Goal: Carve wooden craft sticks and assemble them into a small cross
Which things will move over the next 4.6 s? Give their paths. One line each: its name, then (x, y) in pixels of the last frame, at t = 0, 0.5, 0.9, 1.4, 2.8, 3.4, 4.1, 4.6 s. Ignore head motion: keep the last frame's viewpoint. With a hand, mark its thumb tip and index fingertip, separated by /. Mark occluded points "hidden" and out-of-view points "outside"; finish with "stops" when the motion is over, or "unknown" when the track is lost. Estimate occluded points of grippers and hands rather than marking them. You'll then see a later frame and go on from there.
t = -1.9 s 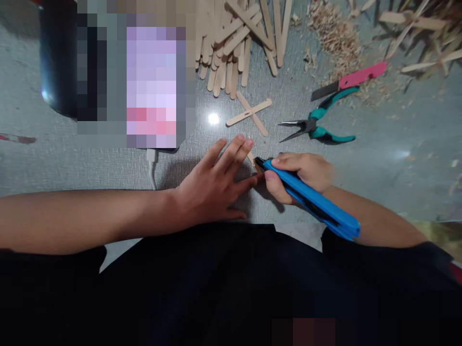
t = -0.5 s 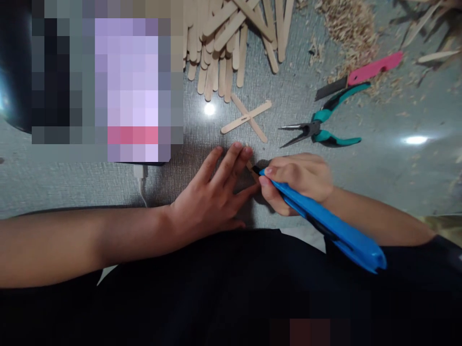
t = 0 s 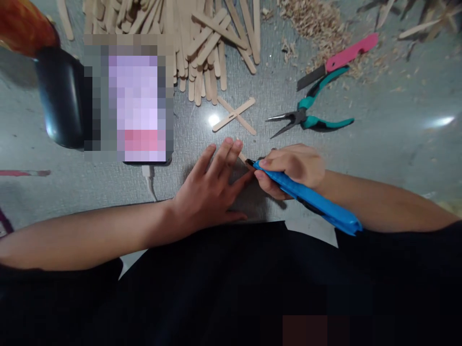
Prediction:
blue utility knife: (303, 195) (319, 189) (318, 182) (314, 187) hidden (315, 184) (308, 191) (303, 195)
right hand: (256, 172)/(260, 174) (263, 168)/(274, 169) (261, 169)/(268, 164) (259, 172)/(264, 169) unknown

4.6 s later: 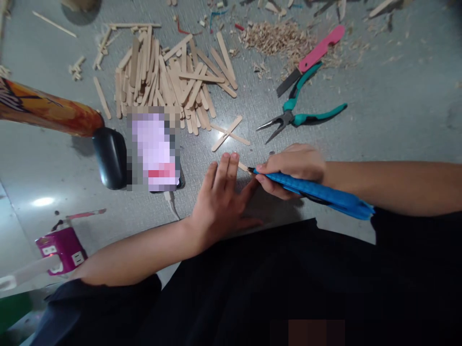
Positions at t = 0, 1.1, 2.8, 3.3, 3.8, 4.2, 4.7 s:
blue utility knife: (310, 190) (316, 187) (324, 190) (320, 183) (321, 185) (316, 194) (318, 191)
right hand: (257, 176)/(257, 170) (259, 176)/(262, 176) (263, 176)/(276, 175) (261, 176)/(266, 173) (262, 176)/(265, 173) (258, 177)/(276, 180) (260, 180)/(265, 180)

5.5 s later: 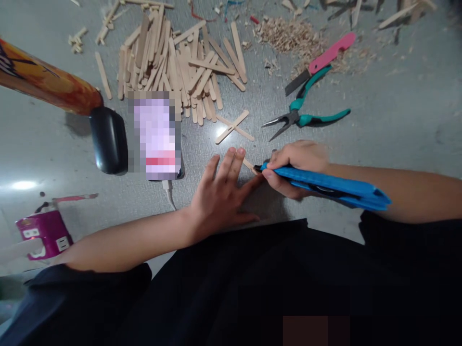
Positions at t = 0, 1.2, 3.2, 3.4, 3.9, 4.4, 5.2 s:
blue utility knife: (323, 184) (320, 174) (315, 185) (330, 165) (320, 169) (319, 172) (315, 180)
left hand: (255, 216)/(264, 167) (257, 203)/(251, 170) (245, 184)/(252, 169) stops
right hand: (263, 172)/(270, 171) (263, 171)/(260, 163) (264, 175)/(270, 175) (269, 166)/(271, 160) (264, 173)/(262, 167) (263, 173)/(263, 169) (260, 171)/(273, 175)

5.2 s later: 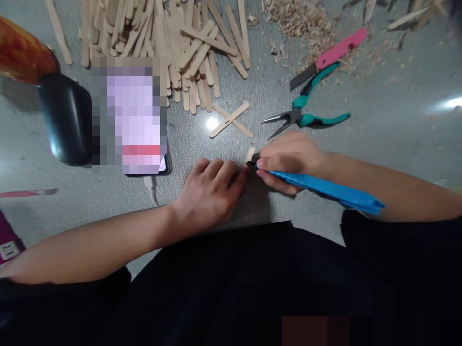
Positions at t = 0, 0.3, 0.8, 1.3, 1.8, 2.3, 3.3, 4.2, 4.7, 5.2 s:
blue utility knife: (316, 186) (315, 187) (325, 176) (322, 179) (319, 183) (323, 165) (309, 183) (300, 200) (308, 194) (328, 174)
left hand: (239, 183)/(247, 169) (240, 183)/(247, 168) (240, 184)/(248, 168) (240, 183)/(246, 174) (236, 183)/(241, 180) (233, 178)/(244, 172) (232, 181)/(242, 173) (235, 179)/(235, 181) (231, 179)/(234, 182) (232, 180)/(241, 174)
right hand: (258, 172)/(271, 178) (258, 173)/(270, 177) (262, 175)/(265, 169) (261, 175)/(265, 173) (260, 175)/(265, 175) (257, 166)/(263, 161) (257, 177)/(258, 171) (257, 179)/(261, 181) (249, 174)/(263, 179) (260, 183)/(258, 172)

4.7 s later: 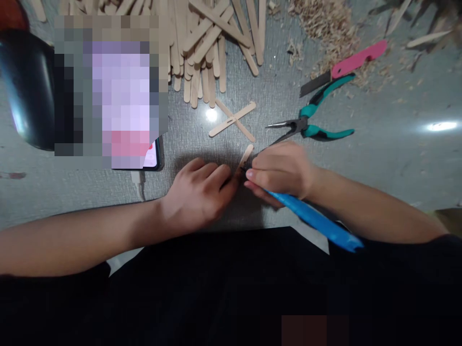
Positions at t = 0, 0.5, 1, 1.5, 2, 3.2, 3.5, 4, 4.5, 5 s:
blue utility knife: (303, 211) (322, 188) (313, 188) (311, 190) (300, 204) (279, 199) (255, 190) (239, 187) stops
wooden craft stick: (242, 163) (240, 167) (242, 165) (242, 166) (242, 163) (232, 160) (233, 156) (243, 165) (242, 161) (236, 153)
teal-handled needle-nose pliers: (302, 124) (302, 124) (302, 124) (302, 124) (302, 124) (302, 124) (302, 124) (302, 124) (297, 120) (307, 108)
left hand: (226, 183)/(229, 186) (227, 184)/(237, 177) (229, 184)/(238, 177) (226, 185)/(239, 175) (224, 184)/(236, 178) (228, 172)/(219, 184) (234, 175)/(222, 182) (241, 179)/(229, 182) (243, 178)/(227, 182) (239, 171)/(223, 173)
right hand: (245, 181)/(259, 187) (256, 191)/(255, 178) (254, 185)/(256, 177) (256, 183)/(261, 179) (249, 178)/(261, 185) (248, 186)/(247, 176) (247, 175)/(232, 167) (263, 165)/(250, 157) (295, 130)/(294, 109) (296, 123)/(296, 102)

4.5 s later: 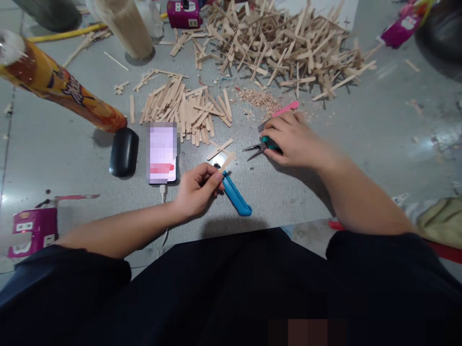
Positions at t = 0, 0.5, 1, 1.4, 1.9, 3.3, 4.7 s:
wooden craft stick: (224, 165) (220, 161) (208, 159) (214, 160) (217, 161) (218, 164) (213, 166)
teal-handled needle-nose pliers: (264, 145) (266, 137) (248, 155) (251, 165) (249, 168) (252, 171) (255, 156)
left hand: (225, 173)/(220, 182) (221, 168)/(216, 177) (209, 166)/(209, 169) (212, 169)/(212, 169) (214, 170)/(214, 170) (221, 169)/(216, 175) (222, 169)/(217, 175)
right hand: (264, 151)/(261, 140) (259, 145)/(260, 136) (250, 163)/(247, 160) (247, 173)/(247, 171) (243, 174)/(245, 173) (245, 180)/(246, 181) (257, 165)/(251, 159)

